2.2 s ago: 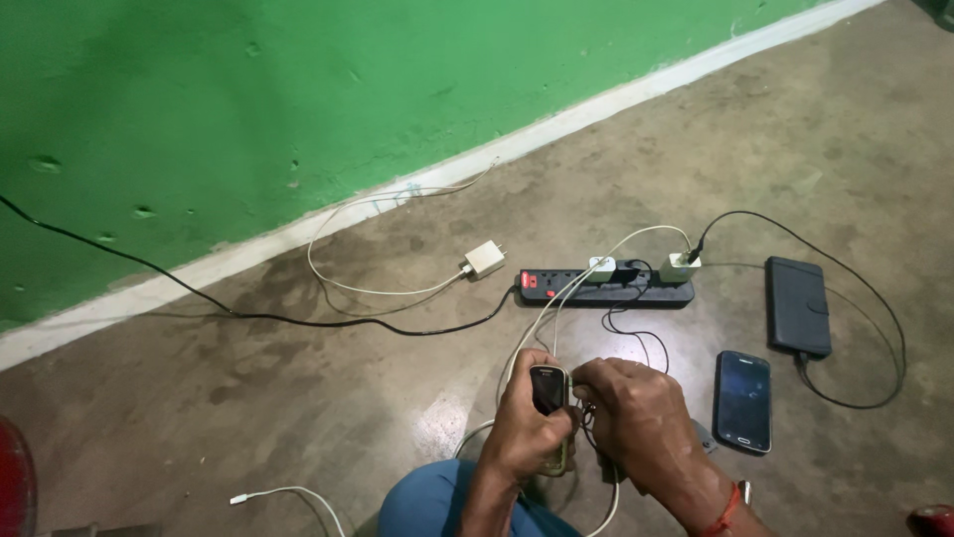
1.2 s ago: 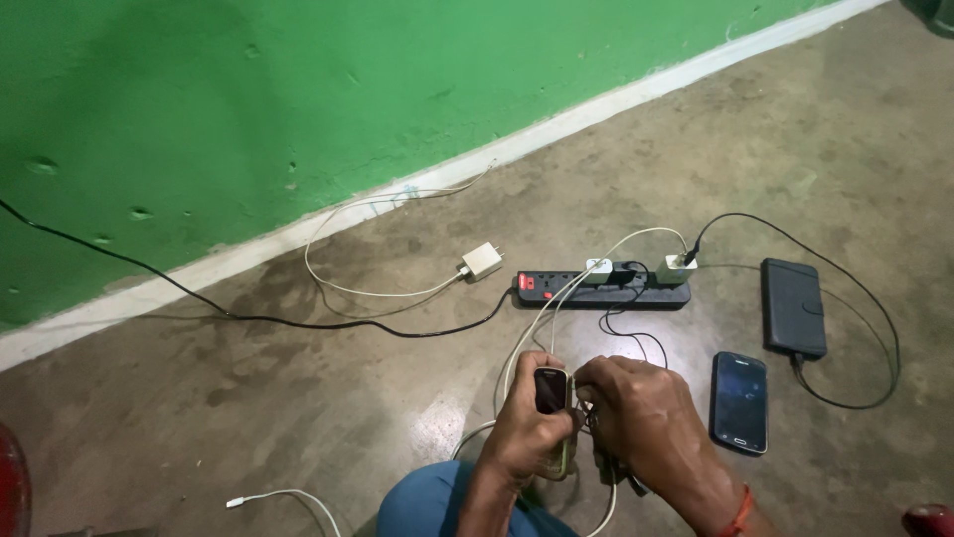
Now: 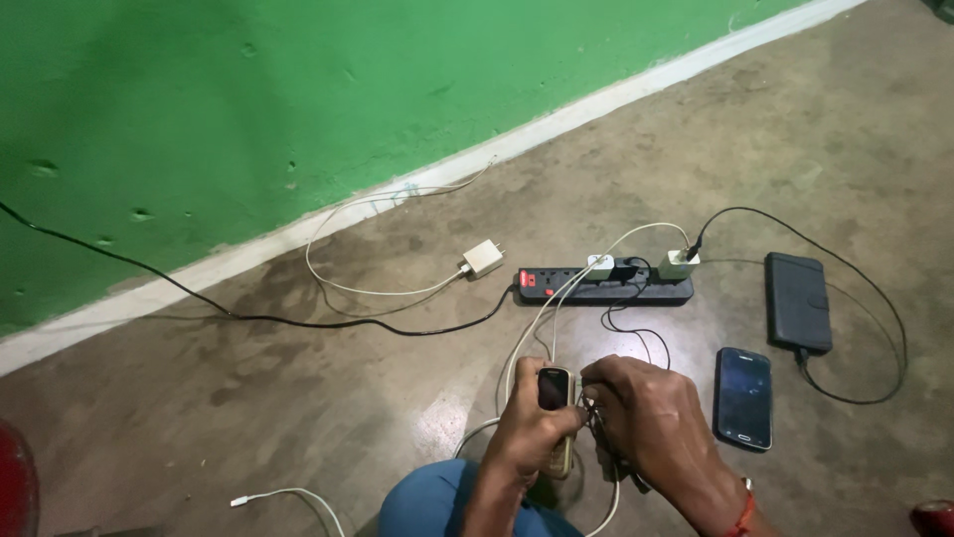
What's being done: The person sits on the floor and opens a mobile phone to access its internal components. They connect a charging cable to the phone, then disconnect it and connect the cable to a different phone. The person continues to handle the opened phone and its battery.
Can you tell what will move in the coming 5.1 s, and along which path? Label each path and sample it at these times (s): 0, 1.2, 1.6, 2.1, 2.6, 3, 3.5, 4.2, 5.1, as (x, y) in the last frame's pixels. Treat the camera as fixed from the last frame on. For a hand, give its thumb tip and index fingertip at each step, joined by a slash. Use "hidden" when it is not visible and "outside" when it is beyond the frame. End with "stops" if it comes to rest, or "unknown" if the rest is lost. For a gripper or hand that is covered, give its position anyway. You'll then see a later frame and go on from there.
left hand: (580, 411)/(558, 373) (569, 409)/(575, 395) (572, 406)/(579, 392) (575, 405)/(575, 386) (578, 407)/(577, 389) (578, 409)/(576, 390) (574, 407)/(557, 379) stops

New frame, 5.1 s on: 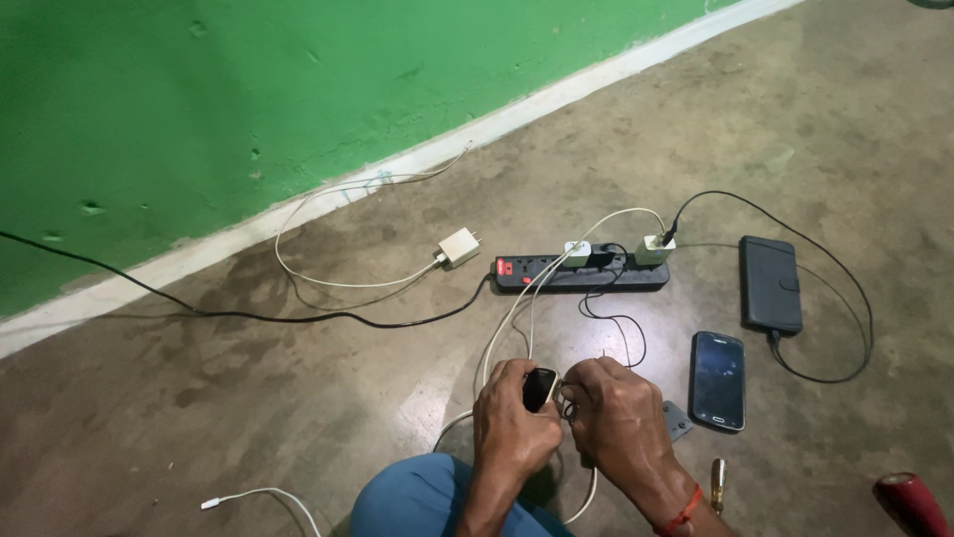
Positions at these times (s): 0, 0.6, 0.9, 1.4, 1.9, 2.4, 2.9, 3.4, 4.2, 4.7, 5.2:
right hand: (569, 386)/(572, 381) (569, 387)/(567, 372) (574, 392)/(569, 374) (573, 386)/(574, 380) (572, 385)/(574, 378) (588, 381)/(586, 383) (585, 390)/(576, 389) (589, 374)/(585, 379) (581, 375)/(573, 361) (579, 379)/(571, 370) (578, 384)/(570, 373)

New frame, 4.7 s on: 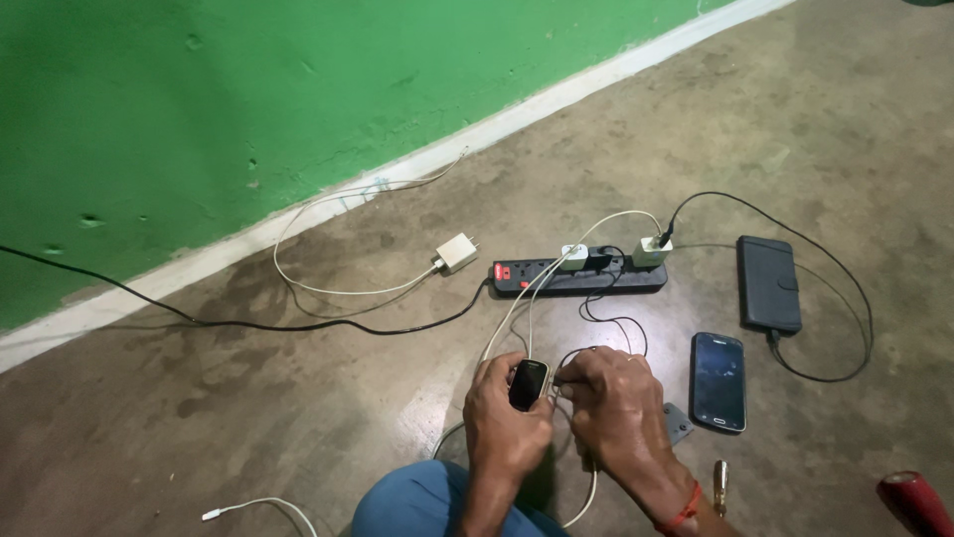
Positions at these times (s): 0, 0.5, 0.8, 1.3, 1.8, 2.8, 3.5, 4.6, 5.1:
gold keypad phone: (528, 391) (529, 392) (528, 391) (529, 391) (534, 393) (530, 386) (525, 381) (509, 360) (517, 360)
thin black charging cable: (623, 328) (621, 327) (621, 327) (620, 328) (619, 329) (620, 329) (589, 354) stops
left hand: (542, 394)/(521, 360) (542, 395)/(522, 362) (543, 394)/(521, 362) (546, 394)/(521, 358) (546, 394)/(527, 363) (546, 396)/(500, 332) (544, 390)/(489, 327) (525, 372)/(471, 318) (537, 373)/(484, 320)
right hand: (575, 381)/(567, 372) (574, 386)/(566, 376) (571, 388)/(566, 369) (568, 388)/(569, 378) (567, 386)/(570, 378) (572, 394)/(571, 358) (585, 401)/(587, 366) (621, 305)/(613, 279) (606, 265)/(596, 241)

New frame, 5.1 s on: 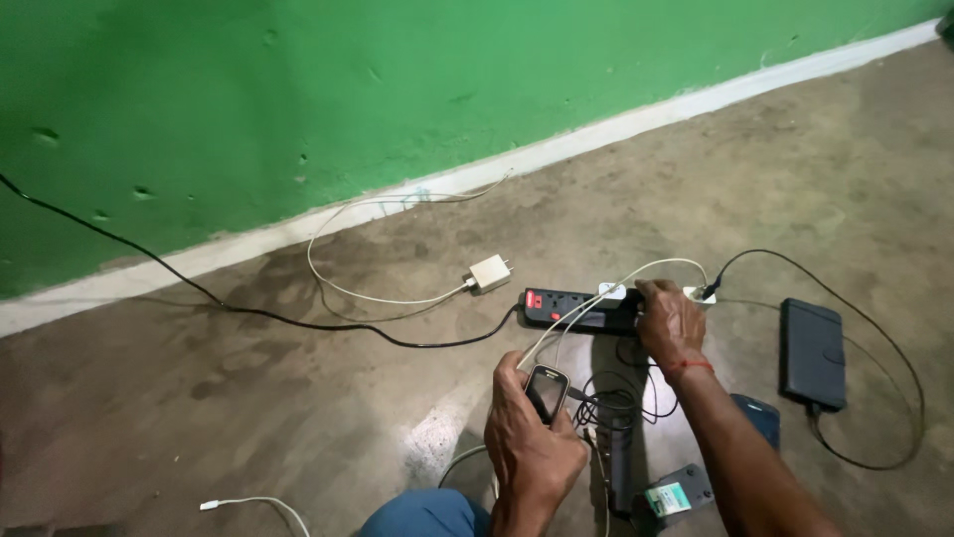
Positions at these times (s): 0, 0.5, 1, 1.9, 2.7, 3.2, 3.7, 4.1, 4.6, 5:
gold keypad phone: (546, 398) (551, 402) (552, 403) (551, 403) (547, 404) (548, 403) (551, 403) (548, 418) stops
left hand: (565, 415)/(516, 352) (569, 418)/(522, 356) (568, 422)/(526, 357) (567, 415)/(524, 354) (571, 421)/(517, 355) (570, 417)/(514, 358) (563, 420)/(520, 360) (534, 391)/(540, 364) (528, 386)/(541, 364) (535, 398)/(540, 368)
right hand: (645, 309)/(637, 283) (642, 297)/(636, 294) (644, 300)/(635, 292) (684, 383)/(682, 370) (576, 478)/(581, 447) (559, 470)/(560, 431) (571, 471)/(568, 420) (578, 446)/(561, 418) stops

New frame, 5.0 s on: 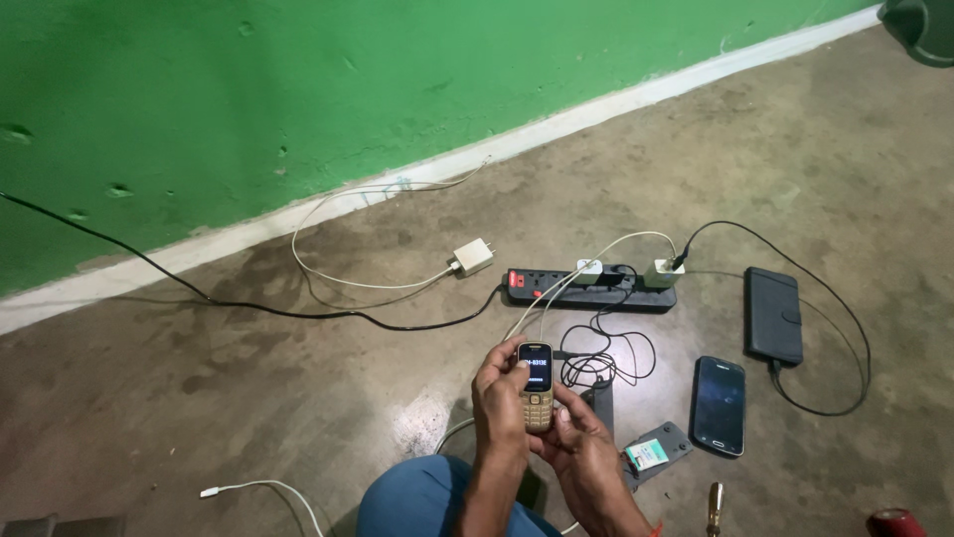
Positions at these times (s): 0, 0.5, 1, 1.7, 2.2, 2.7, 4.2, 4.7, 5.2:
gold keypad phone: (535, 388) (530, 377) (528, 374) (527, 375) (469, 328) (444, 327) (470, 345) (466, 360) (466, 360)
left hand: (521, 366)/(525, 338) (544, 384)/(520, 345) (554, 384)/(514, 344) (554, 385)/(513, 343) (486, 336)/(456, 302) (448, 339)/(435, 305) (487, 357)/(458, 322) (463, 355)/(435, 323) (562, 367)/(538, 335)
right hand: (562, 408)/(546, 385) (560, 413)/(544, 389) (556, 448)/(545, 391) (548, 441)/(539, 395) (538, 456)/(537, 428) (531, 463)/(532, 435) (506, 469)/(499, 455) (522, 477)/(517, 461) (607, 473)/(599, 458)

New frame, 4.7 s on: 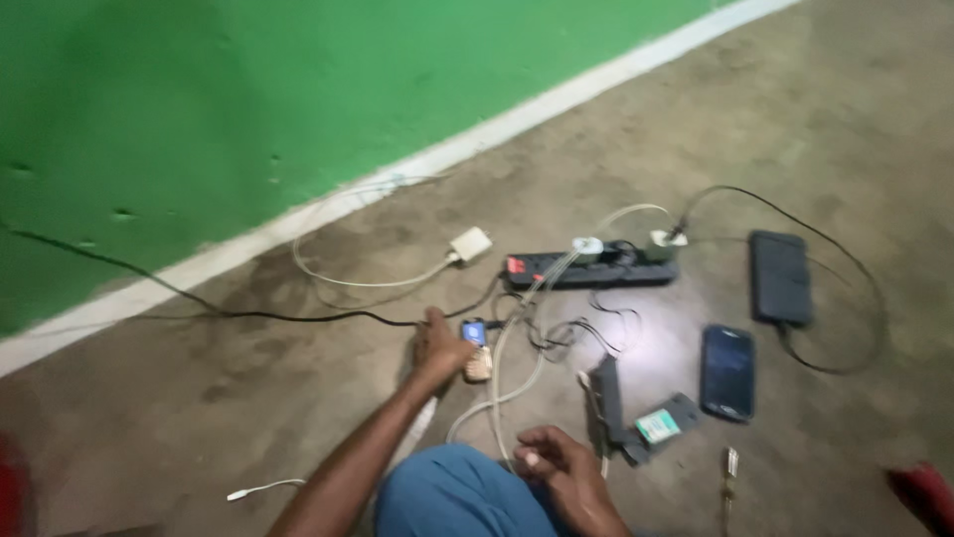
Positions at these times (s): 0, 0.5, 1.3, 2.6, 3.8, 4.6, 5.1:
left hand: (466, 343)/(436, 315) (560, 349)/(534, 318) (595, 410)/(579, 389) (588, 410)/(576, 402) (564, 407)/(563, 403) (555, 386)/(552, 391) (590, 404)/(601, 391)
right hand: (531, 458)/(525, 444) (612, 449)/(604, 435) (608, 421)/(601, 404) (602, 437)/(600, 401) (562, 410)/(558, 388) (564, 407)/(555, 367) (590, 399)/(590, 381)

